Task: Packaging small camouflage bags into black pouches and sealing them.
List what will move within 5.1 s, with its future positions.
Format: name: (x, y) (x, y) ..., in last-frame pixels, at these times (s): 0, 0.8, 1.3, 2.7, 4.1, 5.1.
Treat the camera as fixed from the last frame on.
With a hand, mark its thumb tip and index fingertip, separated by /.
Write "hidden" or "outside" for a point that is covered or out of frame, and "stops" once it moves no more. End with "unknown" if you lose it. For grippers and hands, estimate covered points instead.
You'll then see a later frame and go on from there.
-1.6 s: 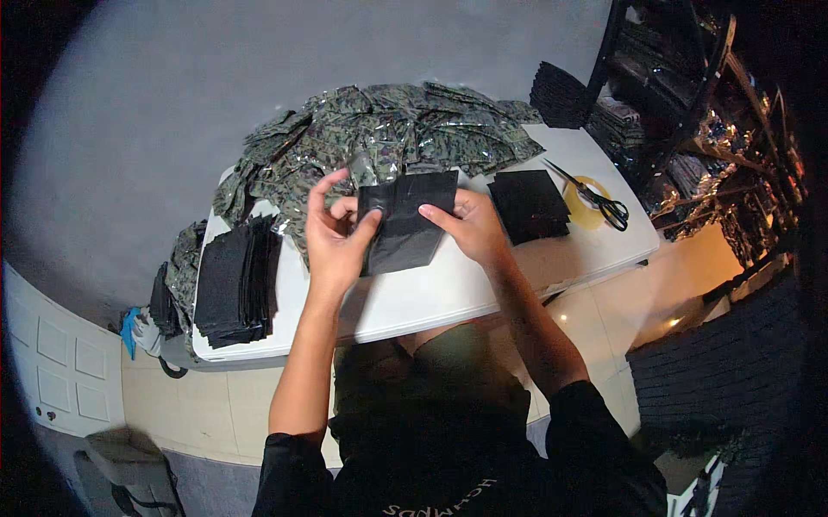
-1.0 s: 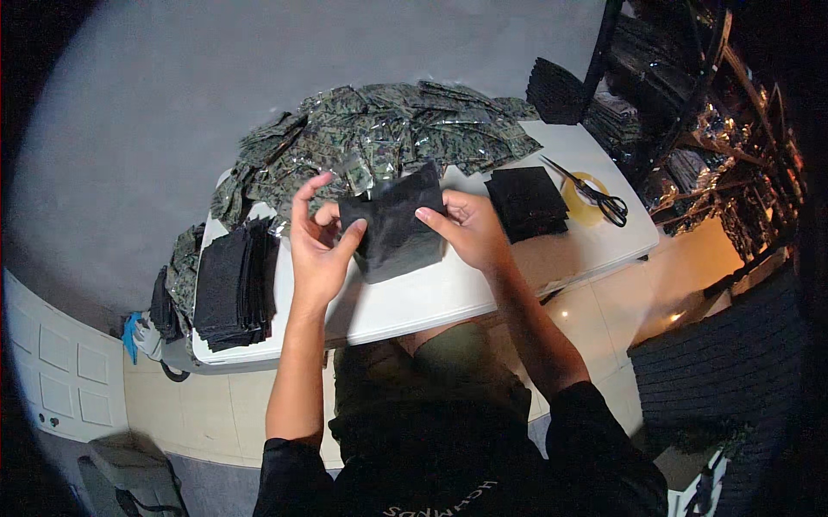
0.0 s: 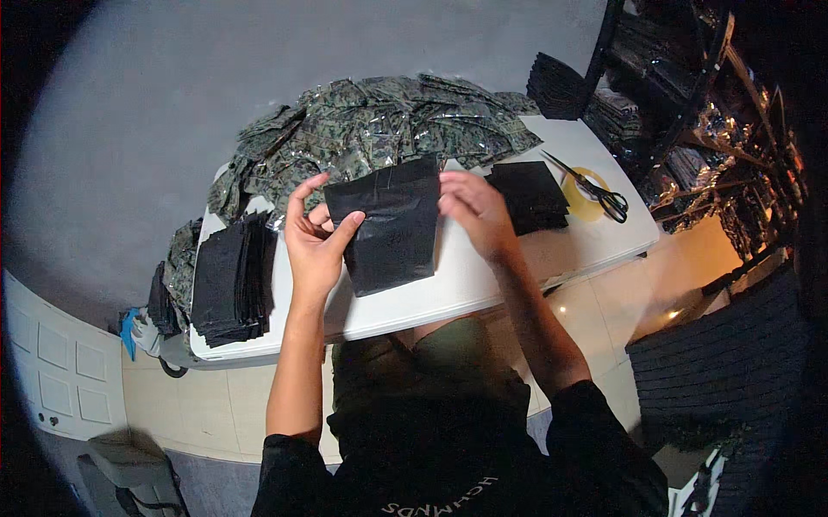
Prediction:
black plastic pouch: (387, 225) (369, 214) (379, 220) (398, 254) stops
strip of clear tape: hidden hidden hidden (410, 221) (367, 252) (409, 222)
left hand: (358, 216)/(326, 176) (332, 197)/(295, 171) (344, 200)/(309, 174) (436, 287)/(408, 237) (377, 308)/(364, 265) (437, 287)/(407, 233)
right hand: (439, 201)/(439, 199) (428, 247)/(427, 245) (429, 239)/(428, 238) (410, 287)/(405, 246) (433, 309)/(444, 269) (408, 283)/(403, 246)

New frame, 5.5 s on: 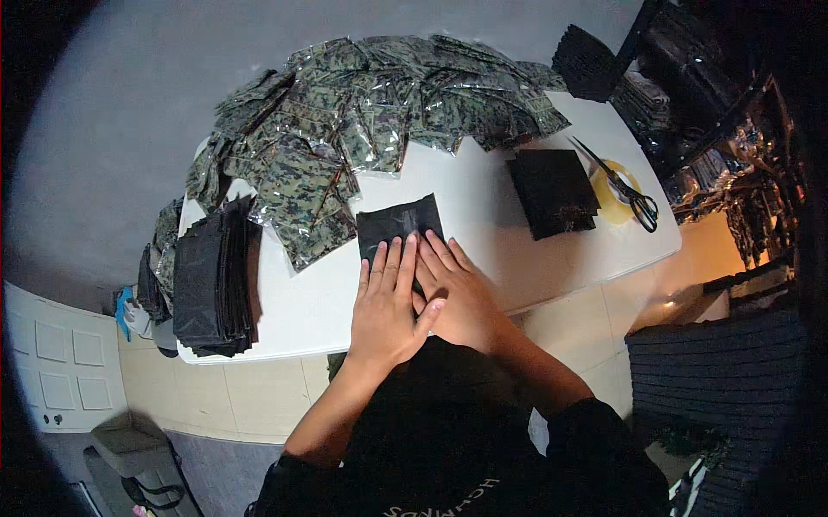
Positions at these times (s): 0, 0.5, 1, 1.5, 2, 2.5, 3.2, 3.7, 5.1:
black plastic pouch: (401, 242) (401, 242) (402, 262) (409, 218) (418, 270) (421, 274) (421, 274) (421, 271) (417, 253)
strip of clear tape: (411, 224) (352, 217) hidden hidden hidden (425, 177) (423, 192) (424, 229) (357, 209)
left hand: (444, 299)/(409, 240) (402, 273)/(349, 231) (372, 231)/(321, 204) (372, 192)/(343, 158) (372, 322)/(366, 264) (437, 253)/(417, 188) (435, 268)/(415, 203) (425, 311)/(416, 242) (373, 277)/(352, 224)
right hand: (413, 294)/(412, 244) (418, 282)/(440, 232) (421, 225)/(449, 181) (432, 170)/(434, 136) (474, 327)/(475, 309) (414, 248)/(416, 208) (416, 261)/(419, 212) (435, 311)/(429, 261) (463, 260)/(470, 266)

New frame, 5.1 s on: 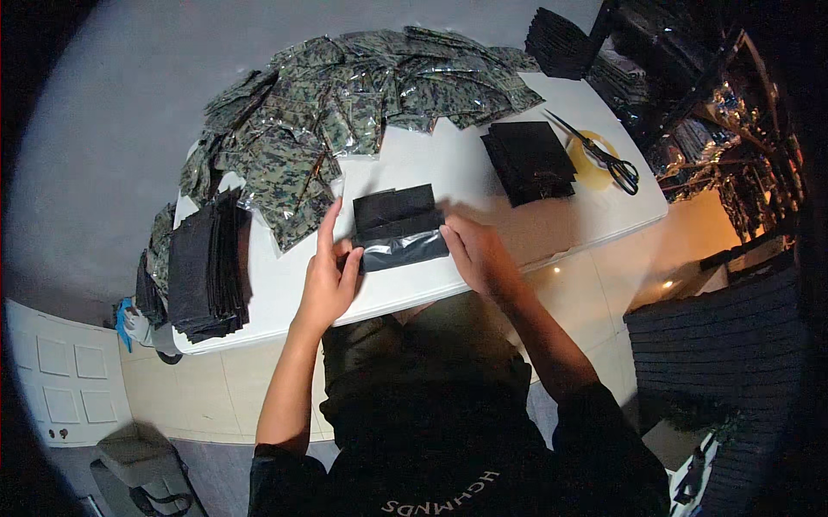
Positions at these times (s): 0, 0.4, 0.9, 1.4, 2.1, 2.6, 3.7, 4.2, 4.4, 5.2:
strip of clear tape: (339, 189) (346, 183) (358, 191) (343, 182) (393, 210) (391, 213) (415, 237) (363, 247) (403, 216) (410, 204)
left hand: (357, 253)/(335, 202) (357, 242)/(336, 195) (359, 241)/(347, 200) (359, 244)/(338, 197) (421, 276)/(391, 227) (409, 284)/(391, 230) (444, 311)/(413, 254) (404, 313)/(366, 260) (427, 292)/(399, 232) (437, 281)/(407, 220)
right hand: (443, 231)/(452, 237) (432, 214)/(442, 221) (434, 219)/(443, 220) (436, 218)/(445, 217) (439, 218)/(449, 212) (409, 298)/(421, 243) (420, 294)/(426, 241) (410, 293)/(426, 238) (421, 290)/(428, 239) (412, 278)/(418, 226)

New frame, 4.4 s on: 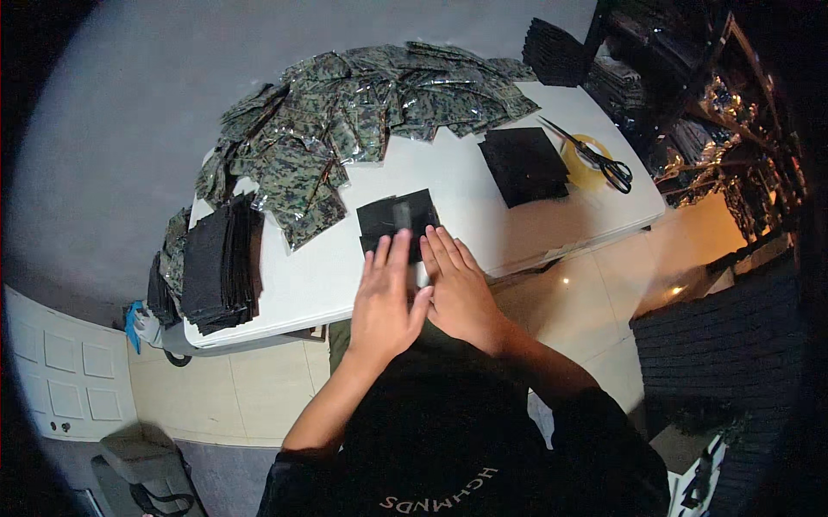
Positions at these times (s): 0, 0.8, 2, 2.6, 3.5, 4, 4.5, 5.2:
left hand: (425, 287)/(398, 231) (435, 278)/(407, 220) (357, 234)/(391, 223) (344, 221)/(385, 221) (350, 224)/(388, 223) (352, 225)/(387, 227) (351, 225)/(388, 228) (359, 210)/(386, 231)
right hand: (421, 287)/(427, 239) (413, 276)/(418, 227) (404, 276)/(398, 235) (402, 274)/(398, 234) (402, 274)/(398, 233) (403, 275)/(417, 222) stops

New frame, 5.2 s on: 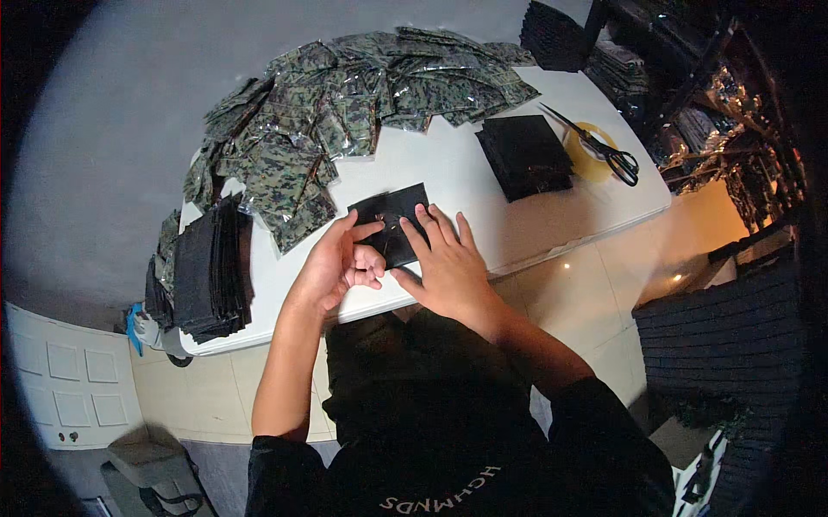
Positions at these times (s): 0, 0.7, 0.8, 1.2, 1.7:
left hand: (350, 209)/(381, 229) (406, 246)/(400, 218) (409, 247)/(400, 218) (380, 242)/(377, 218) (361, 232)/(361, 203)
right hand: (397, 272)/(409, 219) (403, 273)/(406, 237) (404, 272)/(406, 237) (398, 273)/(406, 224) (410, 227)/(402, 196)

